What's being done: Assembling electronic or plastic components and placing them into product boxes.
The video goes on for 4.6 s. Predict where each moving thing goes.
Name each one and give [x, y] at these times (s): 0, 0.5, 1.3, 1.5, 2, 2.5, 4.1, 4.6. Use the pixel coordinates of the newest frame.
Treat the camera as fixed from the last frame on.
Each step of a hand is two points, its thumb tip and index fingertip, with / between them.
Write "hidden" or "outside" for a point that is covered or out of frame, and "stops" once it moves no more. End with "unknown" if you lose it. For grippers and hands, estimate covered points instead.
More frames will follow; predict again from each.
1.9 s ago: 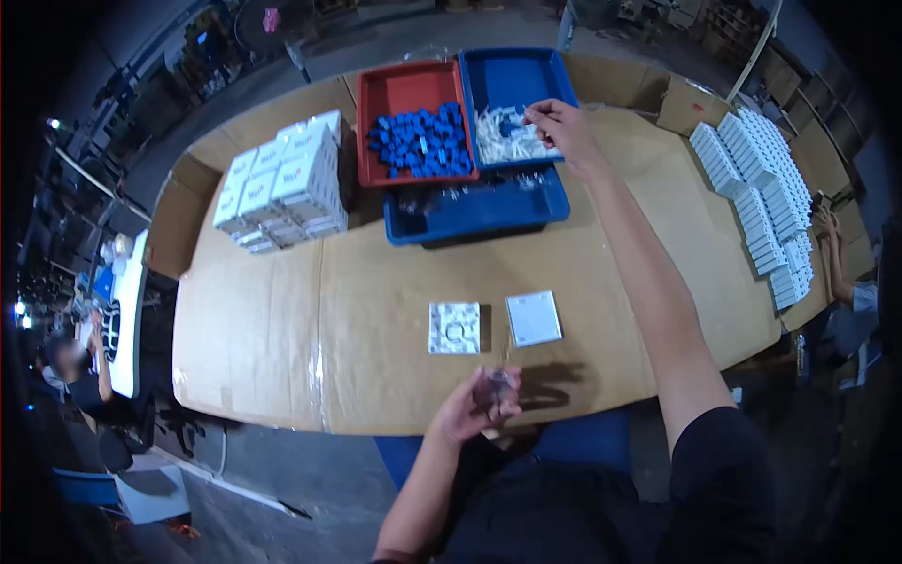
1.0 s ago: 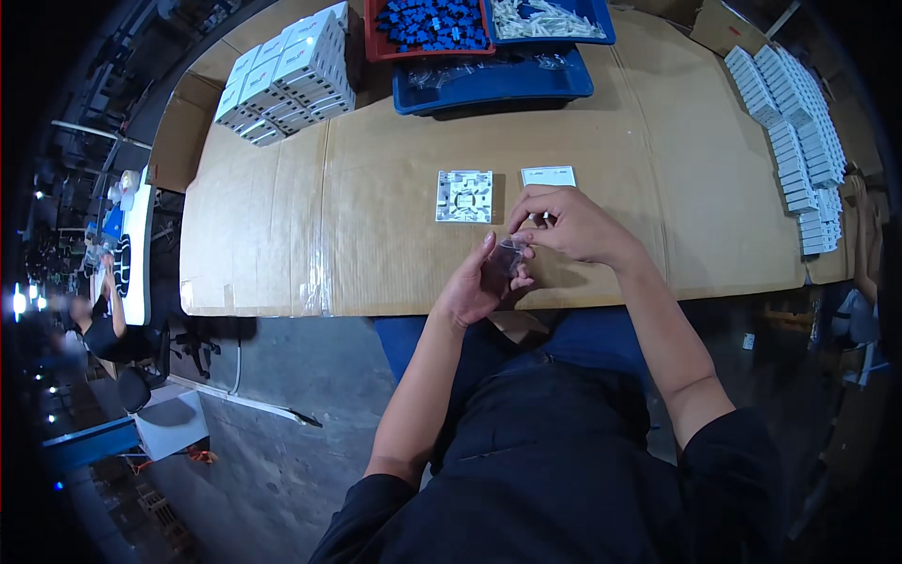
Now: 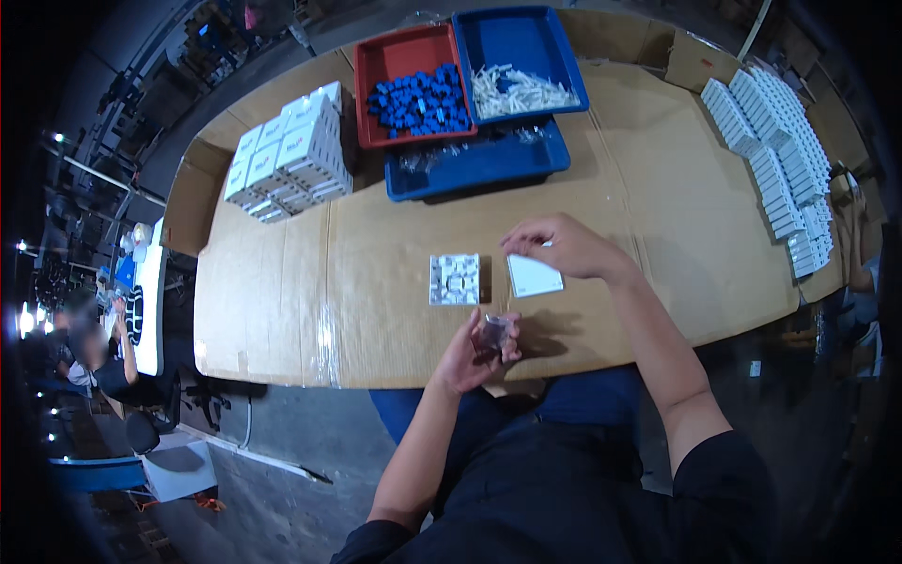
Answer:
small clear zip bag: [492, 333] [494, 333] [491, 280] [496, 292] [502, 310] [507, 323] [502, 322] [514, 322]
white plastic wall plug: hidden hidden [527, 219] [516, 252] [501, 292] hidden hidden hidden
left hand: [474, 309]/[515, 315] [473, 312]/[514, 319] [466, 263]/[509, 260] [472, 274]/[513, 268] [474, 290]/[513, 289] [484, 299]/[517, 296] [481, 308]/[511, 300] [491, 310]/[523, 302]
right hand: [512, 254]/[506, 257] [526, 74]/[518, 70] [537, 218]/[537, 211] [524, 251]/[524, 244] [511, 286]/[506, 276] [504, 314]/[494, 315] [515, 194]/[516, 199] [509, 95]/[502, 99]

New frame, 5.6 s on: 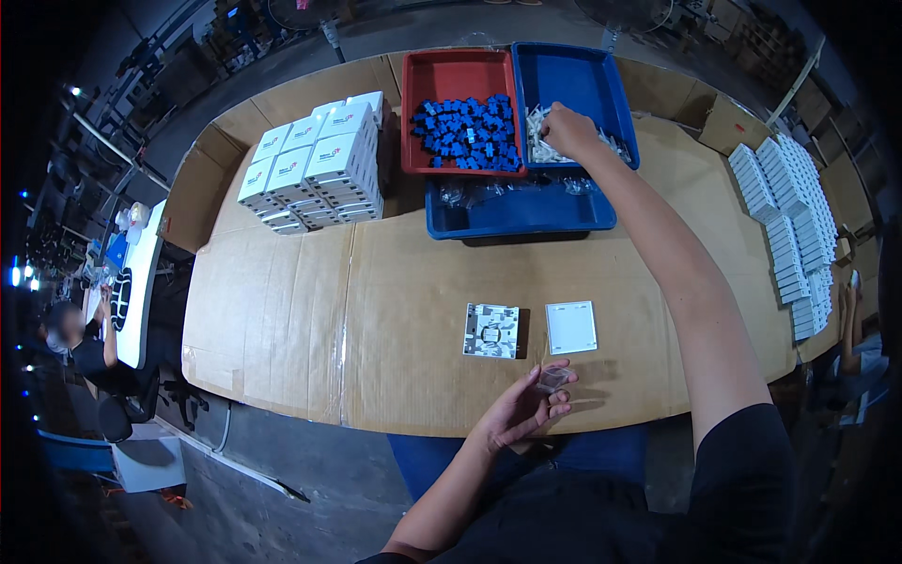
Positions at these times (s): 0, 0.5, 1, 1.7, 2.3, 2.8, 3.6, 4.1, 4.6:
small metal screw: hidden hidden [552, 116] [558, 358] [548, 373] hidden hidden hidden hidden
right hand: [549, 135]/[550, 134] [547, 137]/[549, 135] [570, 116]/[560, 117] [572, 356]/[565, 351] [561, 372]/[556, 366] [547, 375]/[548, 377] [602, 155]/[596, 152] [576, 146]/[575, 142] [614, 171]/[606, 168]

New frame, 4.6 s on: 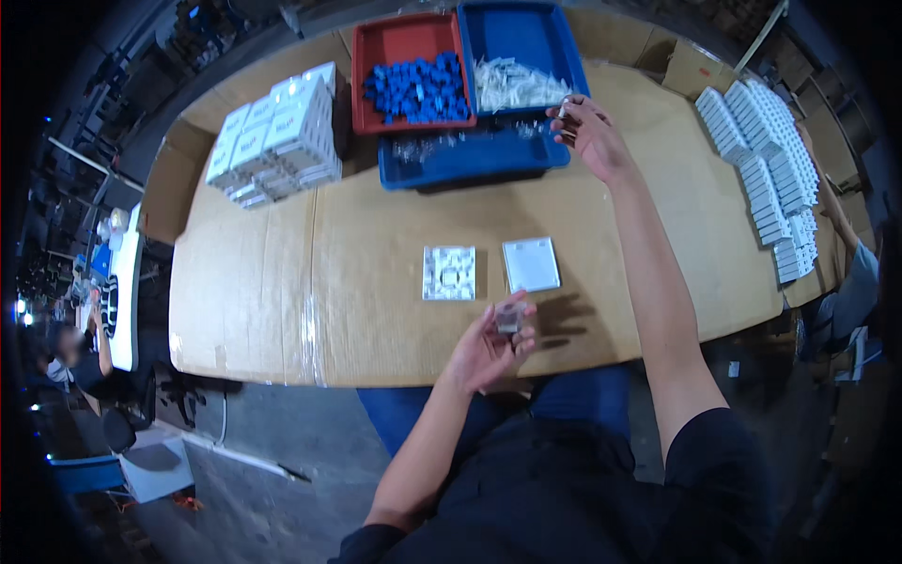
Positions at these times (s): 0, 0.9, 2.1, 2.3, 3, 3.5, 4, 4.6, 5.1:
small clear zip bag: [509, 319] [513, 317] [512, 320] [510, 324] [510, 317] [516, 317] [511, 316] [517, 284] [529, 289]
white plastic wall plug: [564, 107] [520, 305] hidden hidden hidden hidden hidden hidden hidden
thin clear plastic tube: hidden hidden hidden hidden hidden hidden [532, 70] [612, 149] [547, 257]
left hand: [485, 304]/[522, 294] [494, 300]/[528, 302] [490, 304]/[517, 305] [495, 305]/[517, 302] [489, 301]/[522, 293] [494, 301]/[525, 294] [493, 303]/[525, 294] [492, 273]/[530, 262] [502, 273]/[543, 264]
right hand: [567, 107]/[560, 105] [532, 298]/[526, 290] [517, 309]/[511, 302] [508, 314]/[507, 313] [551, 111]/[548, 109] [502, 114]/[502, 107] [534, 76]/[534, 73] [634, 152]/[633, 146] [580, 241]/[579, 232]

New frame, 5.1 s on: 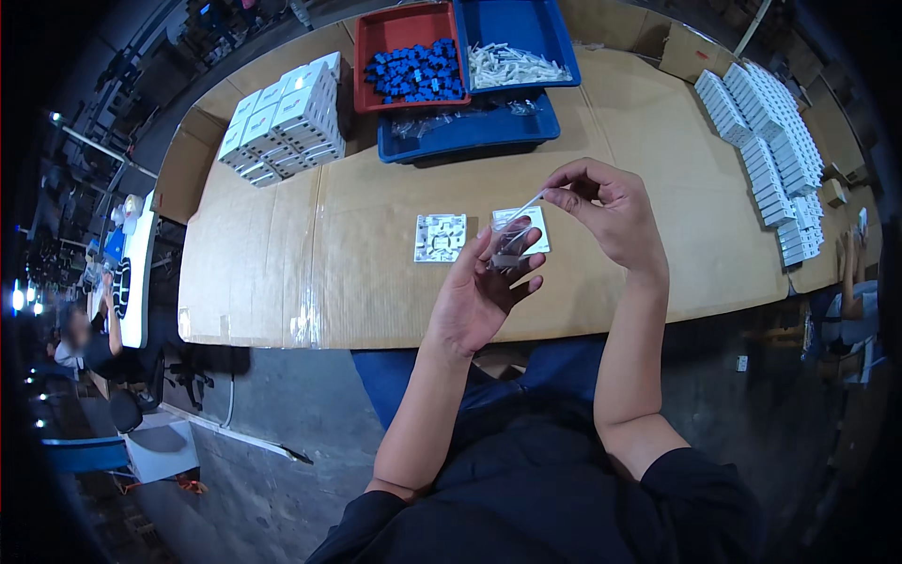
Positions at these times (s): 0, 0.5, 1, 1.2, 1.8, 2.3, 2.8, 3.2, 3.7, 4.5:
small clear zip bag: [506, 245] [513, 259] [507, 266] [511, 263] [500, 246] [486, 247] stops
thin clear plastic tube: [520, 211] [517, 242] [502, 262] hidden hidden hidden hidden hidden hidden hidden
left hand: [478, 228]/[520, 222] [493, 248]/[522, 242] [487, 241]/[522, 243] [490, 242]/[526, 242] [496, 248]/[509, 255] [472, 242]/[474, 233] stops
right hand: [551, 195]/[550, 187] [528, 233]/[523, 229] [521, 250]/[518, 248] [521, 257]/[519, 251] [516, 244]/[510, 231] [496, 238]/[490, 224] [497, 237]/[495, 231] stops

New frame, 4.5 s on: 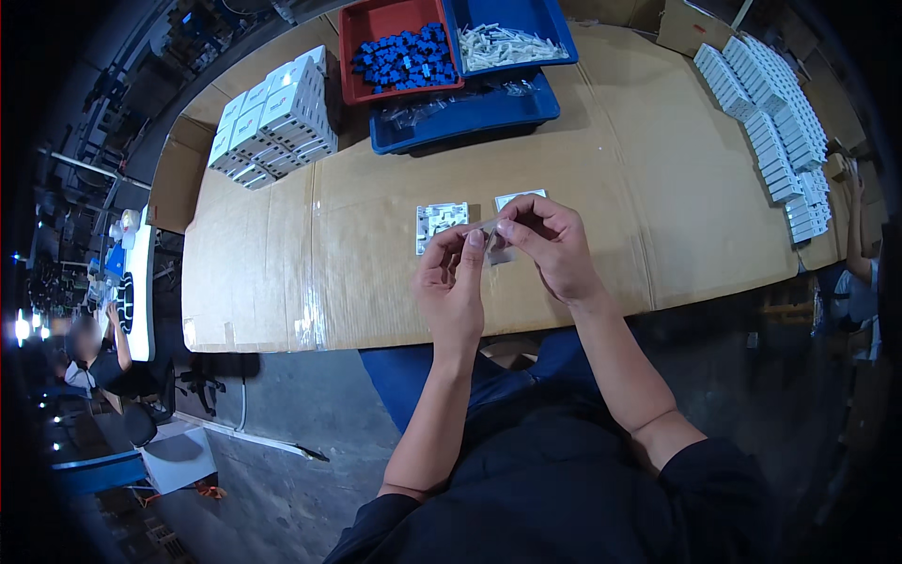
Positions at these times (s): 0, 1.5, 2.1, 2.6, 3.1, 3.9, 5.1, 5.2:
small clear zip bag: [495, 244] [502, 246] [509, 237] [494, 233] [491, 235] [487, 234] [454, 245] [449, 240]
left hand: [476, 236]/[475, 229] [476, 237]/[481, 231] [479, 241]/[482, 227] [473, 239]/[470, 232] [473, 240]/[468, 229] [483, 246]/[477, 226] [458, 258]/[444, 231] [450, 258]/[440, 232]
right hand: [506, 226]/[502, 222] [510, 230]/[510, 231] [527, 227]/[517, 217] [519, 231]/[507, 209] [514, 232]/[502, 207] [515, 231]/[503, 220] [469, 243]/[459, 231] [467, 237]/[457, 224]

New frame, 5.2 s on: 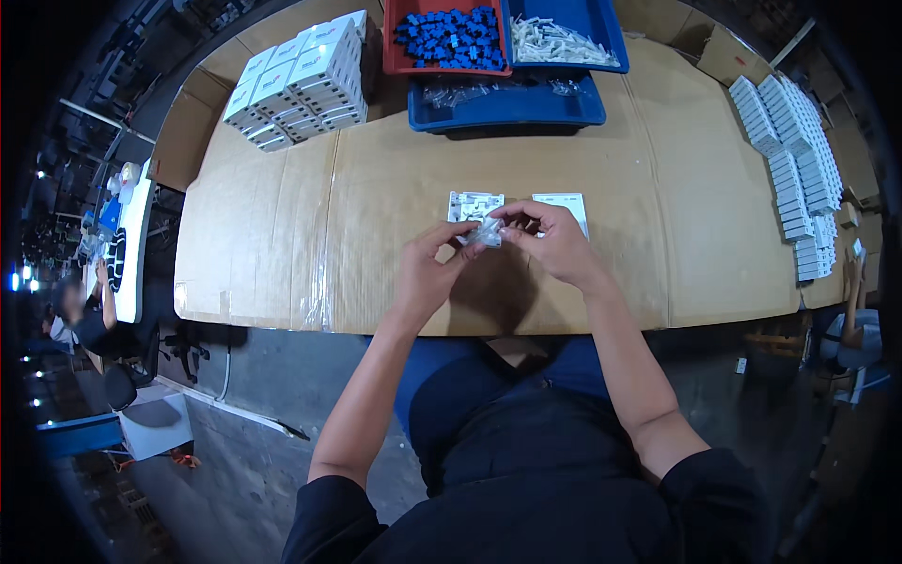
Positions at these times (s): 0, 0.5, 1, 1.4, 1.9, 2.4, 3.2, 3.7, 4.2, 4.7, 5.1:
blue plastic connector: hidden hidden hidden hidden hidden hidden hidden hidden [439, 21] outside [542, 101]
left hand: [481, 251]/[474, 223] [461, 228]/[463, 213] [462, 246]/[461, 229] [466, 251]/[460, 228] [462, 256]/[460, 231] [468, 255]/[462, 225] [472, 261]/[468, 236] [483, 255]/[456, 200] [484, 257]/[473, 216] [483, 252]/[458, 205] [479, 248]/[447, 194]
right hand: [503, 232]/[493, 217] [491, 223]/[490, 216] [495, 227]/[498, 227] [496, 228]/[498, 224] [500, 230]/[500, 228] [512, 227]/[501, 221] [510, 170]/[507, 166] [468, 28]/[467, 23] [436, 22]/[439, 13] [501, 6]/outside [549, 108]/[551, 98]

